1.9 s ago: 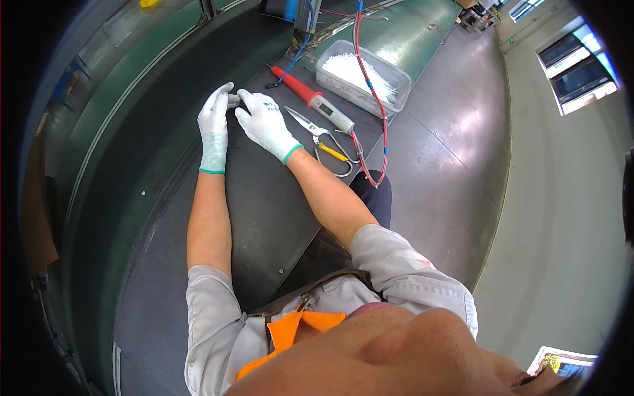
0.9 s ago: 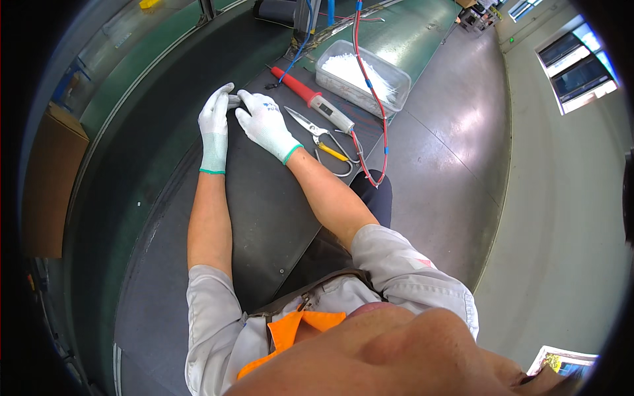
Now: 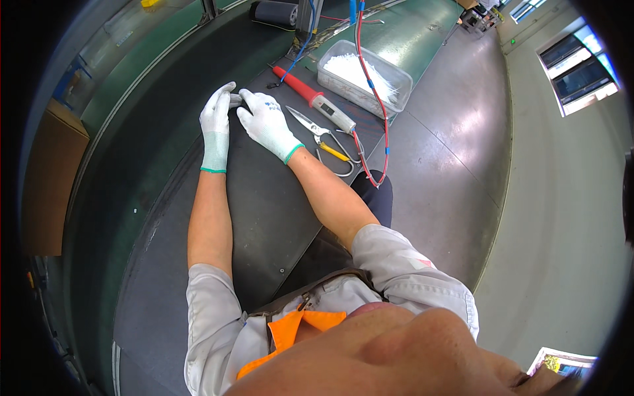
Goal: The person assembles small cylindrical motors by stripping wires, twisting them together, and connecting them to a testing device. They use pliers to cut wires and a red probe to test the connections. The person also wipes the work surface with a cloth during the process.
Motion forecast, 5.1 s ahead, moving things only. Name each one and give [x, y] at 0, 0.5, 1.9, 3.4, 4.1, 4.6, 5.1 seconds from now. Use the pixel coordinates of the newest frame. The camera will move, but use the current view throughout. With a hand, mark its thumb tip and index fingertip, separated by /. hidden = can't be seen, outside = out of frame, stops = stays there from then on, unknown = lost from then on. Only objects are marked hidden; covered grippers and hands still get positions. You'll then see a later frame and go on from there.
grey cylindrical motor with wires: [274, 13] [274, 13] [231, 38] [198, 270] [232, 264] [232, 268] [227, 267]
left hand: [224, 92]/[232, 85] [225, 92]/[233, 85] [225, 125]/[223, 112] [165, 233]/[178, 264] [214, 218]/[212, 229] [214, 233]/[214, 242] [210, 236]/[207, 260]
right hand: [240, 111]/[244, 93] [242, 110]/[245, 92] [249, 52]/[254, 27] [268, 204]/[256, 214] [342, 58]/[343, 57] [354, 52]/[353, 46] [392, 22]/[388, 12]

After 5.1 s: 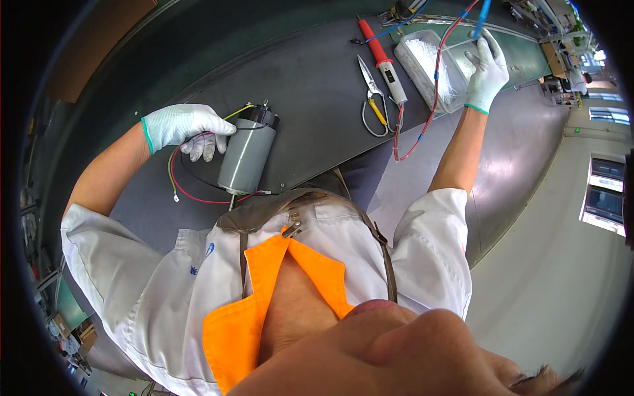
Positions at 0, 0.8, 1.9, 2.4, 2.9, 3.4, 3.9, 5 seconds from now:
grey cylindrical motor with wires: [248, 152] [247, 155] [238, 165] [241, 165] [249, 164] [251, 163] [251, 164] [263, 161]
white zip tie: [458, 45] [351, 102] [234, 132] [239, 106] [261, 107] [270, 106] [271, 108] [291, 104]
white zip tie: hidden [347, 117] [323, 101] stops
left hand: [233, 128]/[218, 149] [232, 126]/[219, 144] [230, 108]/[231, 136] [238, 115]/[243, 116] [252, 120]/[257, 120] [262, 115]/[266, 111] [260, 117]/[265, 116] [262, 129]/[264, 111]
right hand: [484, 41]/[485, 32] [350, 65]/[343, 58] [259, 151]/[255, 113] [260, 143]/[251, 129] [276, 104]/[271, 88] [272, 108]/[266, 89] [276, 107]/[271, 88] [304, 87]/[298, 91]

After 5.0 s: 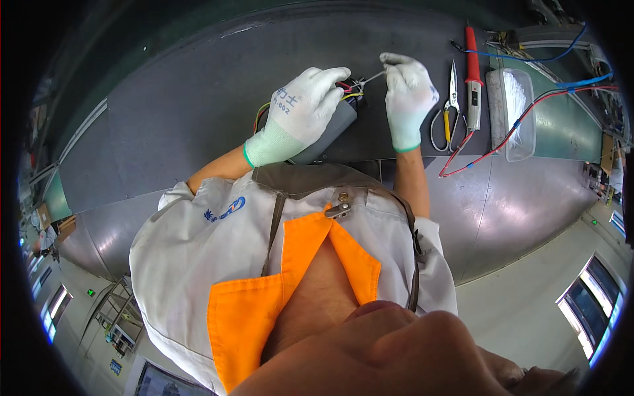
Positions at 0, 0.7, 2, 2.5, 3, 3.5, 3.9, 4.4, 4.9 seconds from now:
grey cylindrical motor with wires: [325, 129] [329, 129] [321, 135] [317, 131] [317, 131] [317, 131] [317, 131] outside outside
yellow-handled scissors: [451, 107] [451, 107] [451, 107] [437, 135] [386, 119] [443, 108] stops
white zip tie: [372, 77] [365, 76] [389, 61] [381, 49] [391, 57] [235, 108] hidden hidden hidden
left hand: [335, 91]/[346, 73] [341, 89]/[344, 88] [344, 103]/[347, 88] [378, 59]/[379, 70] [396, 61]/[398, 61] [238, 107]/[248, 104] [277, 121]/[273, 76] outside [321, 65]/[342, 64]
right hand: [395, 67]/[386, 68] [384, 64]/[378, 66] [439, 80]/[441, 73] [432, 164]/[453, 142] [374, 144]/[392, 108] [432, 120]/[451, 104] [365, 132]/[354, 143] [367, 5]/outside [492, 43]/[487, 34]

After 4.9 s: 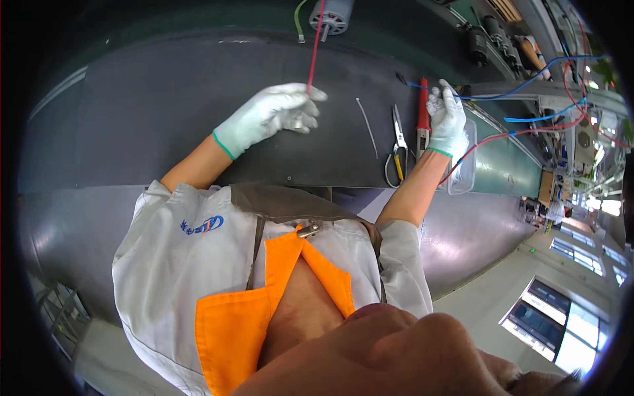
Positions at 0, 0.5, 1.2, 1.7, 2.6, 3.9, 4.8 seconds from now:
grey cylindrical motor with wires: [333, 12] [333, 12] [333, 12] [333, 12] [333, 12] [333, 12] outside
red and grey test probe: [423, 119] [423, 119] [423, 119] [423, 119] [388, 75] [420, 113] [420, 113]
black test clip on blue cable: [401, 78] [320, 138] [341, 113] [341, 112] [309, 103] [326, 105] hidden
left hand: [304, 92]/[319, 95] [319, 78]/[330, 92] [326, 74]/[333, 85] [329, 77]/[333, 87] [279, 72]/[302, 72] [251, 58]/[249, 59] outside
right hand: [446, 91]/[443, 84] [335, 144]/[326, 139] [352, 127]/[351, 112] [349, 124]/[349, 111] [399, 109]/[405, 94] [383, 113]/[353, 108] [411, 42]/[412, 34]

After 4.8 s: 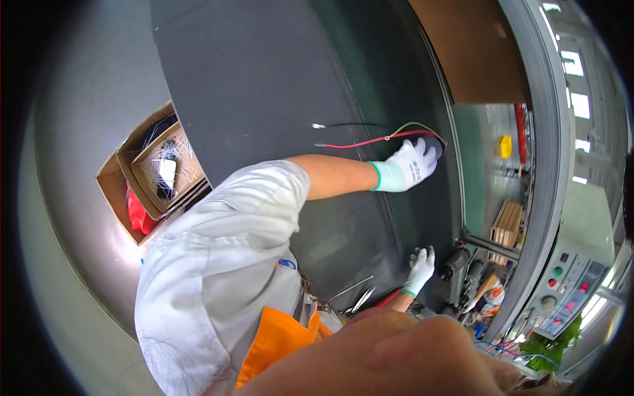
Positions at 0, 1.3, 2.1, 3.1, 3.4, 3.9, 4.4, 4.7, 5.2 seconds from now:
grey cylindrical motor with wires: [429, 149] [429, 126] [300, 16] outside stops
grey cylindrical motor with wires: [455, 263] [455, 263] [455, 263] [455, 263] [464, 246] [457, 253] [440, 219] [445, 230] [447, 222]
left hand: [415, 170]/[432, 157] [422, 157]/[417, 120] [268, 36]/outside [340, 102]/[366, 93] [368, 213]/[390, 209] [380, 208]/[399, 204] [439, 162]/[433, 155] [424, 153]/[419, 147] [416, 146]/[413, 144]
right hand: [425, 251]/[431, 246] [395, 208]/[397, 195] [378, 218]/[377, 203] [434, 252]/[442, 256] [442, 249]/[456, 249] [433, 243]/[438, 249] [398, 222]/[419, 218] [399, 237]/[412, 235] [425, 308]/[424, 305]

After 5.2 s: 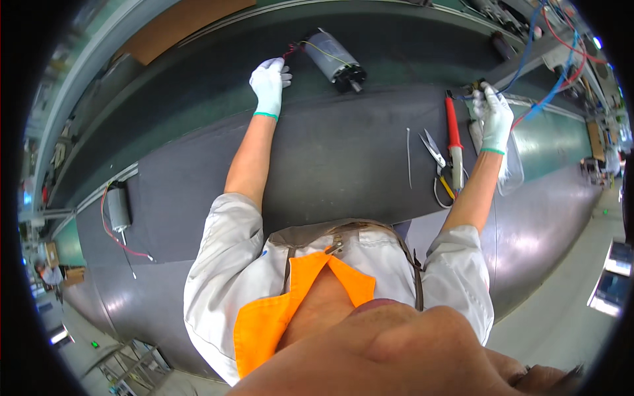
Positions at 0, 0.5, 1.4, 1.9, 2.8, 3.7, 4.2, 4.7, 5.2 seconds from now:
red and grey test probe: [455, 145] [455, 145] [455, 145] [455, 145] [455, 145] [455, 145] [455, 141] [403, 109] [400, 84]
black test clip on blue cable: [450, 94] [313, 172] [329, 58] [347, 43] [346, 35] [333, 33] [302, 44] [339, 38] [339, 38]
left hand: [280, 58]/[281, 58] [281, 67]/[289, 70] [309, 40]/[321, 43] [328, 25]/[336, 26] [332, 20]/[337, 24] [320, 22]/[328, 26] [284, 30]/[294, 33] [252, 49]/[260, 51] [244, 93]/[251, 88]
right hand: [485, 89]/[483, 86] [325, 163]/[318, 168] [336, 61]/[341, 52] [354, 46]/[361, 37] [356, 36]/[361, 29] [340, 36]/[346, 26] [451, 163]/[466, 144] [426, 134]/[423, 109] [430, 98]/[415, 81]

